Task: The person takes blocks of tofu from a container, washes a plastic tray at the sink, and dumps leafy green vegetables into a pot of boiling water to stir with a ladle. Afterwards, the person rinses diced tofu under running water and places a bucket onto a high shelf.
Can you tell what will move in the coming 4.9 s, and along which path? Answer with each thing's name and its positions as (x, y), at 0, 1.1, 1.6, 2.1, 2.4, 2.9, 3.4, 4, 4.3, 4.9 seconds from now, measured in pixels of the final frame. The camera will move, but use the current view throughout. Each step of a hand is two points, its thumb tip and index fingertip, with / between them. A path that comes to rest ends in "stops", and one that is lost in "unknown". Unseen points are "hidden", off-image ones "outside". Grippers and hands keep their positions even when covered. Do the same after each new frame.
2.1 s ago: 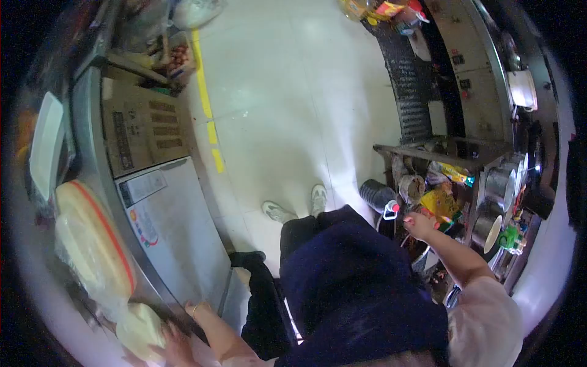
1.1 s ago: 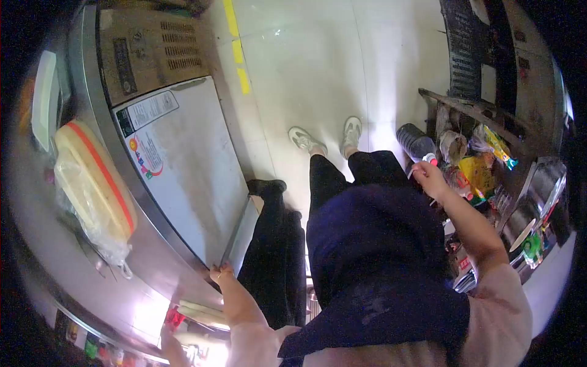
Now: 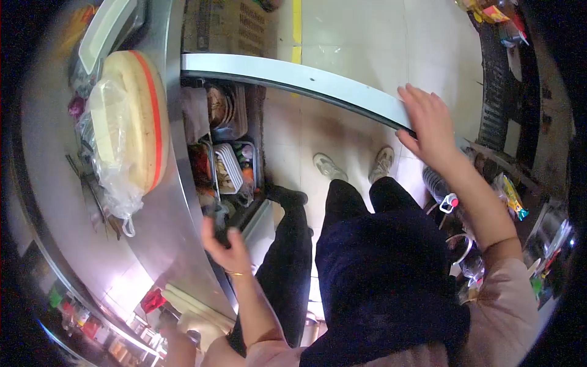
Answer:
clear plastic container with blue clips: hidden hidden (231, 130) (310, 169) (267, 179) (127, 226) (106, 186) (94, 188) (76, 191) (117, 175)
translucent plastic bag: hidden hidden (225, 128) (309, 177) (276, 183) (121, 224) (107, 176) (89, 187) (78, 190) (32, 187)
left hand: (231, 230)/(210, 221) (203, 201)/(175, 189) (199, 196)/(172, 185) (230, 207)/(193, 195) (242, 227)/(245, 206) (120, 252)/(125, 232) (102, 201)/(110, 197) (90, 181)/(92, 176) (78, 194)/(82, 186) (34, 193)/(34, 187)
right hand: (405, 128)/(403, 91) (221, 116)/(228, 109) (258, 138)/(257, 135) (393, 200)/(386, 171) (389, 233)/(370, 183) (145, 235)/(157, 216) (110, 170)/(112, 122) (88, 183)/(76, 165) (63, 210)/(53, 194) (85, 150)/(78, 138)

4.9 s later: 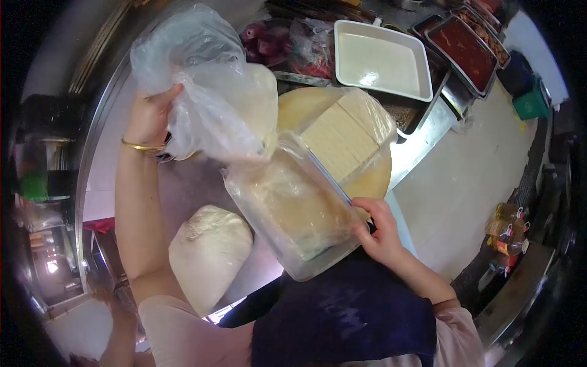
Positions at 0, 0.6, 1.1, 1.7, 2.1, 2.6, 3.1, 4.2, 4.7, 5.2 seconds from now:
clear plastic container with blue clips: (295, 209) (302, 202) (302, 202) (302, 202) (302, 202) (302, 202) (302, 202) (302, 202) (302, 202) (303, 191)
translucent plastic bag: (206, 92) (247, 85) (239, 88) (239, 88) (239, 88) (239, 88) (239, 88) (239, 88) (224, 101) (209, 74)
large tofu slab on plastic wrap: (347, 135) (347, 135) (347, 135) (348, 132) (358, 135) (370, 140) (395, 103) (297, 186) stops
left hand: (179, 82)/(182, 70) (220, 85)/(224, 80) (254, 107)/(256, 74) (304, 131)/(294, 134) (324, 109)/(319, 113) (340, 119)/(329, 129) (367, 57)/(364, 68) (282, 248)/(279, 241) (278, 230)/(250, 203) (286, 237)/(258, 210)
right hand: (357, 225)/(358, 203) (377, 218)/(382, 198) (389, 182)/(400, 156) (376, 134)/(394, 112) (397, 135)/(403, 125) (396, 150)/(399, 144) (426, 117)/(428, 113) (307, 153)/(309, 143) (225, 106)/(225, 71) (200, 58)/(208, 64)

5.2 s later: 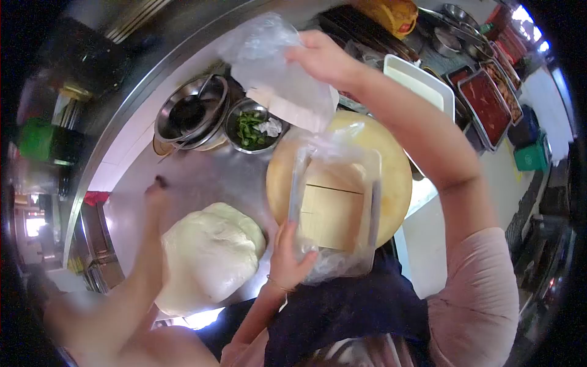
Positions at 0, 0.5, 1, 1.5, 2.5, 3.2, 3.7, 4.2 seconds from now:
translucent plastic bag: (280, 73) (283, 179) (352, 243) (335, 225) (326, 219) (328, 222) (330, 220) (333, 223)
left hand: (314, 252)/(291, 222) (293, 236)/(286, 219) (364, 296)/(360, 276) (277, 231)/(263, 217) (281, 169)/(277, 173) (317, 188)/(316, 183) (289, 200)/(322, 196) (334, 264)/(312, 221)
right hand: (283, 55)/(286, 64) (315, 154)/(317, 154) (385, 293)/(376, 274) (394, 253)/(400, 231) (382, 246)/(384, 212) (365, 254)/(372, 209) (365, 254)/(368, 208) (380, 261)/(370, 244)

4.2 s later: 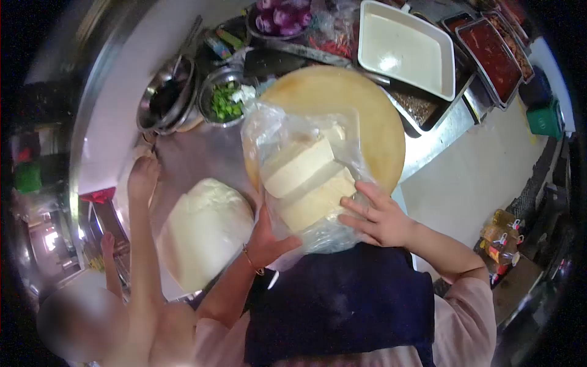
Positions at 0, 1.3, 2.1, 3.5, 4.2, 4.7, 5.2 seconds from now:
translucent plastic bag: (307, 193) (293, 241) (306, 261) (261, 266) (275, 259) (266, 265) (264, 274)
wide yellowish tofu block: (298, 165) (282, 158) (292, 152) (304, 136) stops
white tofu block: hidden hidden (307, 267) (297, 176) stops
white tofu block: hidden hidden (297, 290) (266, 242) (296, 215) (299, 198) (302, 201)
left hand: (303, 241)/(282, 192) (285, 242)/(296, 211) (236, 222)/(231, 205) (230, 259)/(245, 232) (245, 254)/(254, 236) (222, 268)/(228, 269) (225, 247)/(218, 236)
right hand: (362, 235)/(346, 217) (298, 164)/(280, 127) (311, 167)/(290, 138) (340, 262)/(322, 229) (309, 213)/(298, 210) (306, 202)/(309, 185) (361, 241)/(360, 214)

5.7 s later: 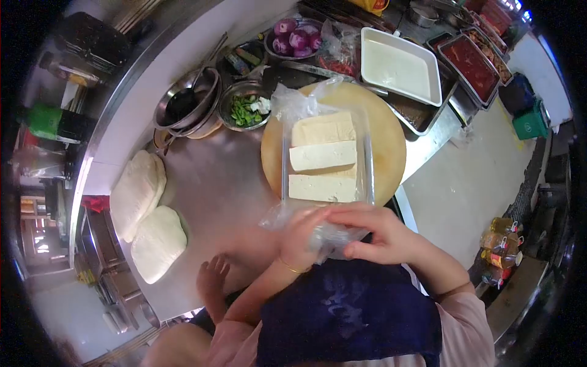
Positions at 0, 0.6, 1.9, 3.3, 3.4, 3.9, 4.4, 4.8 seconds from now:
white refrigerator door: (406, 211) (406, 211) (406, 211) (406, 211) (406, 211) (406, 211) (422, 269) (365, 248)
clear plastic container with blue clips: (327, 170) (327, 170) (363, 285) hidden hidden hidden hidden hidden
translucent plastic bag: (323, 237) (258, 89) (251, 91) stops
large tofu slab on plastic wrap: (338, 172) (338, 172) (375, 283) hidden hidden hidden hidden hidden
wide yellowish tofu block: (323, 128) (323, 128) (350, 264) hidden hidden hidden hidden hidden
white tofu block: (323, 155) (323, 155) (354, 279) hidden hidden hidden hidden hidden
white tofu block: (322, 188) (322, 188) (363, 299) hidden hidden hidden hidden hidden
left hand: (327, 236)/(328, 210) (266, 134)/(251, 108) (315, 263)/(325, 250) (320, 254)/(320, 228) (320, 252)/(320, 228) (328, 246)/(331, 227) (333, 235)/(337, 222) (335, 233)/(335, 218)
right hand: (350, 243)/(338, 218) (393, 217)/(392, 206) (380, 317)/(387, 297) (343, 177)/(348, 175) (341, 178)/(347, 175) (373, 247)/(377, 239) (402, 300)/(412, 289) (319, 300)/(335, 282)

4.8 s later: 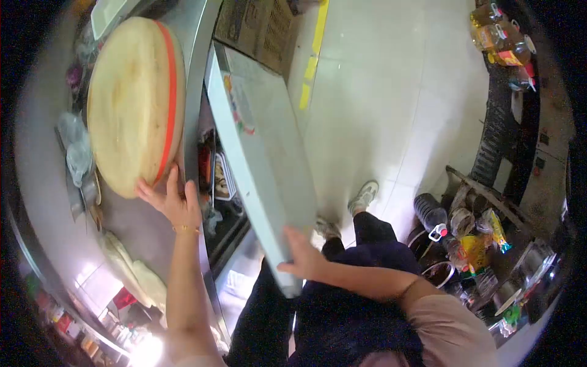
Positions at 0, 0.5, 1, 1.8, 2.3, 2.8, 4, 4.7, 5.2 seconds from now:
white refrigerator door: (264, 161) (236, 143) (236, 143) hidden hidden hidden hidden hidden hidden
white plastic tray: (112, 13) (112, 13) (112, 13) outside hidden hidden hidden hidden hidden
left hand: (191, 182)/(173, 167) (195, 181)/(178, 169) (196, 185)/(180, 172) outside unknown
right hand: (280, 265)/(288, 227) (235, 241)/(229, 228) (362, 185)/(361, 173) (464, 133)/(465, 132) unknown

